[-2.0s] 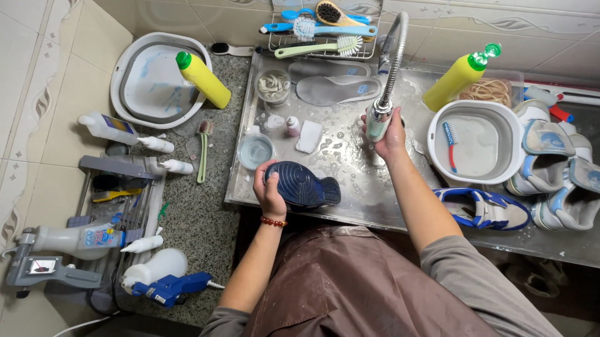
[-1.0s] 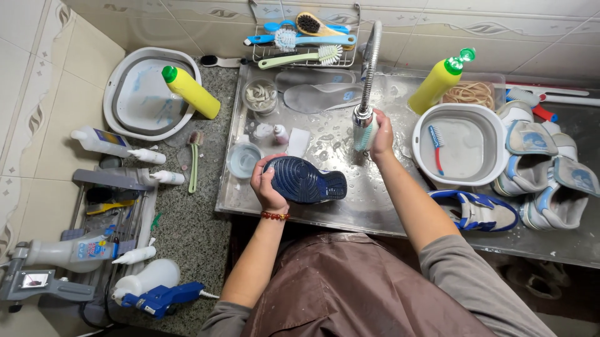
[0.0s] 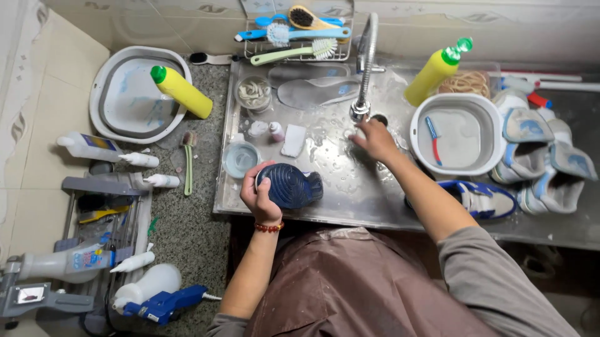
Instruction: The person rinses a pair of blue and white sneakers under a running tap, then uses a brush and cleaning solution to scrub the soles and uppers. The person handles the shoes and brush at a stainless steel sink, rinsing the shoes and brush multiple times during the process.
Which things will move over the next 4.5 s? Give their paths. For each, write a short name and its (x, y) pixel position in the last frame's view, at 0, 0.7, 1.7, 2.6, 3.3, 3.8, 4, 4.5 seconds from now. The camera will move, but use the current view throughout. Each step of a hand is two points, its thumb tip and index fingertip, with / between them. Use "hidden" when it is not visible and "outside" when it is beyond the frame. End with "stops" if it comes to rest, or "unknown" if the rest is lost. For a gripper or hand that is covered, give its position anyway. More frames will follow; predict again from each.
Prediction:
blue and white sneaker: (290, 186) (290, 185) (289, 183) (289, 177) (277, 183) stops
white and teal scrub brush: (360, 142) (356, 171) stops
yellow bottle with open green flip cap: (433, 76) (433, 76) (433, 76) (424, 131) (361, 169) (382, 178) (384, 171) (380, 171)
left hand: (264, 180)/(266, 164) (265, 177)/(268, 163) (264, 177)/(267, 163) (264, 166)/(271, 153) (247, 165)/(264, 157) (243, 171)/(258, 161) stops
right hand: (350, 144)/(355, 131) (391, 121)/(404, 112) (403, 116)/(419, 108) (419, 128)/(433, 122) (377, 186)/(385, 170) (390, 177)/(388, 174) (394, 170)/(390, 167) (396, 175)/(393, 168)

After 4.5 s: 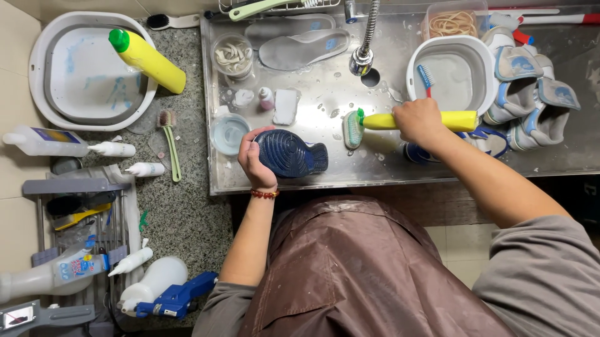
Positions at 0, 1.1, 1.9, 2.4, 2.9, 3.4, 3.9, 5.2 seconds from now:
blue and white sneaker: (290, 154) (294, 159) (289, 151) (282, 148) (288, 150) (261, 145) (253, 145) (282, 168)
white and teal scrub brush: (352, 130) (352, 130) (356, 136) (315, 142) (309, 133) (284, 152) (271, 138) (307, 156)
yellow bottle with open green flip cap: (418, 121) (423, 9) (398, 35) stops
left hand: (254, 144)/(265, 130) (254, 152)/(265, 137) (245, 138)/(260, 124) (247, 134)/(264, 122) (259, 131)/(278, 123) (228, 128)/(248, 120) (219, 134)/(235, 124) (248, 151)/(262, 141)
right hand: (408, 128)/(403, 120) (402, 19)/(415, 6) (346, 142)/(363, 127) (330, 142)/(325, 122) (305, 132)/(315, 103) (279, 163)/(280, 135) (266, 154)/(271, 125) (307, 157)/(311, 137)

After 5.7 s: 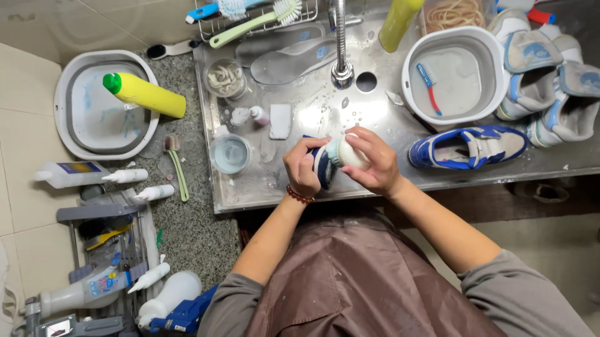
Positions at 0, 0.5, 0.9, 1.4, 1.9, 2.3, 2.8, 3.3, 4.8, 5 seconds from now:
blue and white sneaker: (323, 164) (326, 140) (326, 140) (319, 160) (305, 161) (305, 166) (314, 154) (344, 157) (285, 161) (291, 153)
white and teal scrub brush: (349, 153) (343, 150) (354, 149) (328, 137) (341, 159) (335, 155) (333, 152) (361, 142) (305, 159) (306, 154)
left hand: (310, 155)/(325, 142) (313, 133)/(327, 120) (309, 122)/(320, 109) (296, 125)/(303, 119) (265, 128)/(276, 126) (266, 131)/(273, 129) (295, 139)/(307, 133) (333, 146)/(348, 134) (259, 142)/(270, 138) (276, 136)/(284, 133)
right hand: (342, 161)/(350, 130) (338, 164)/(348, 133) (341, 158)/(356, 132) (323, 156)/(335, 127) (331, 170)/(335, 145) (330, 161)/(332, 138) (325, 165)/(334, 136) (356, 166)/(366, 133) (298, 168)/(301, 143) (300, 166)/(306, 141)

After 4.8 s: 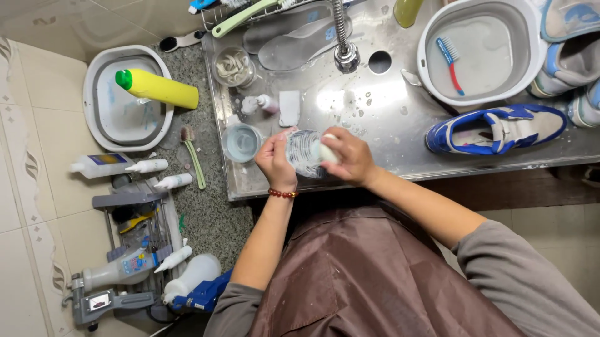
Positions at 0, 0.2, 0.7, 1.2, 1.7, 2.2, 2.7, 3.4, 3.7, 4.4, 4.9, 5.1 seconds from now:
blue and white sneaker: (306, 154) (312, 145) (319, 138) (329, 147) (319, 145) (307, 141) (308, 151) (304, 159) (294, 155) (339, 140) (335, 136) (339, 131)
white and teal scrub brush: (326, 151) (326, 146) (334, 140) (351, 132) (340, 151) (319, 143) (336, 160) (338, 161) (317, 166) (361, 137) (351, 129) (357, 145)
left hand: (279, 135)/(290, 130) (296, 128)/(304, 125) (307, 120)/(314, 118) (306, 125)/(313, 121) (296, 127)/(303, 124) (294, 129)/(301, 125) (283, 137)/(289, 133) (277, 146)/(284, 136) (270, 145)/(280, 137) (318, 127)/(333, 118) (323, 126)/(333, 118) (324, 123)/(333, 114)
right hand: (319, 160)/(322, 135) (320, 158)/(326, 132) (327, 154)/(334, 128) (337, 142)/(344, 118) (334, 163)/(340, 140) (313, 157)/(320, 131) (326, 177)/(330, 149) (331, 166)/(335, 141) (306, 179)/(316, 149) (352, 148)/(358, 119) (339, 140)/(344, 106) (345, 155)/(354, 123)

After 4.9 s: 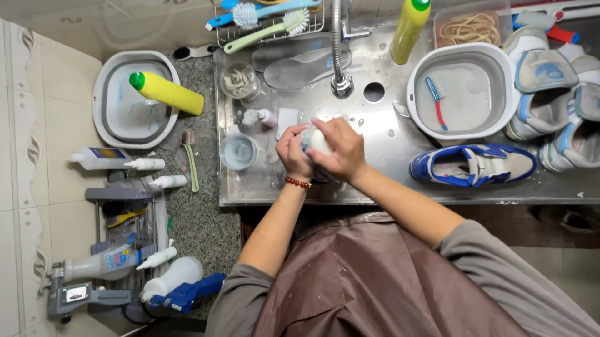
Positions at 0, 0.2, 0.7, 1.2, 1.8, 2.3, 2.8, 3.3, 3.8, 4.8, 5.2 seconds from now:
blue and white sneaker: (309, 148) (312, 144) (310, 144) (305, 148) (314, 161) (311, 161) (296, 155) (303, 155) (303, 155) (287, 152) (296, 155)
white and teal scrub brush: (319, 141) (322, 156) (325, 164) (321, 156) (334, 149) (331, 150) (311, 149) (322, 175) (314, 151) (310, 153) (320, 142)
left hand: (298, 138)/(309, 132) (298, 135)/(308, 127) (289, 137)/(299, 127) (291, 134)/(304, 123) (296, 148)/(308, 137) (293, 147)/(305, 138) (281, 146)/(292, 137) (281, 141)/(290, 135) (287, 140)/(295, 130) (274, 141)/(269, 139) (269, 146)/(268, 143)
right hand: (308, 151)/(314, 121) (311, 164)/(320, 136) (310, 178)/(321, 149) (307, 165)/(318, 141) (322, 152)/(334, 129) (321, 155)/(328, 129) (303, 160)/(303, 133) (312, 187)/(316, 160) (312, 156)/(318, 127) (305, 157)/(307, 135) (315, 141)/(317, 129)

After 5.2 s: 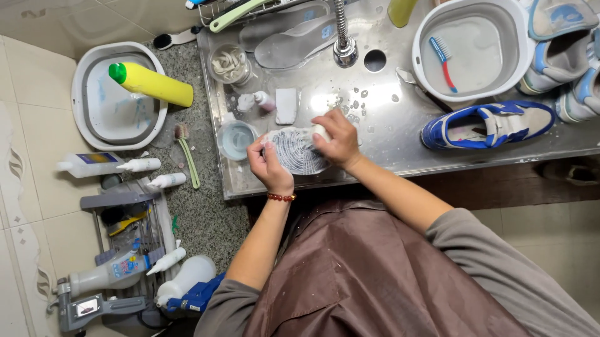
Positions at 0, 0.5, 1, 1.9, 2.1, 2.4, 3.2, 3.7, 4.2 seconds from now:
blue and white sneaker: (296, 151) (304, 153) (310, 152) (317, 133) (305, 130) (304, 132) (311, 137) (290, 140) (304, 154)
white and teal scrub brush: (320, 134) (337, 136) (338, 131) (326, 157) (315, 131) (313, 132) (343, 150) (311, 147) (349, 141)
left hand: (267, 144)/(266, 141) (270, 145)/(268, 139) (278, 146)/(287, 131) (292, 124)/(303, 113) (290, 123)/(304, 113) (289, 123)/(301, 111) (287, 119)/(287, 112) (271, 137)/(271, 130) (263, 145)/(264, 137)
right hand: (315, 134)/(315, 121) (334, 131)/(340, 112) (335, 132)/(340, 117) (319, 170)/(323, 146) (309, 142)/(316, 118) (305, 144)/(313, 120) (338, 154)/(345, 139) (302, 152)/(310, 133) (341, 141)/(348, 130)

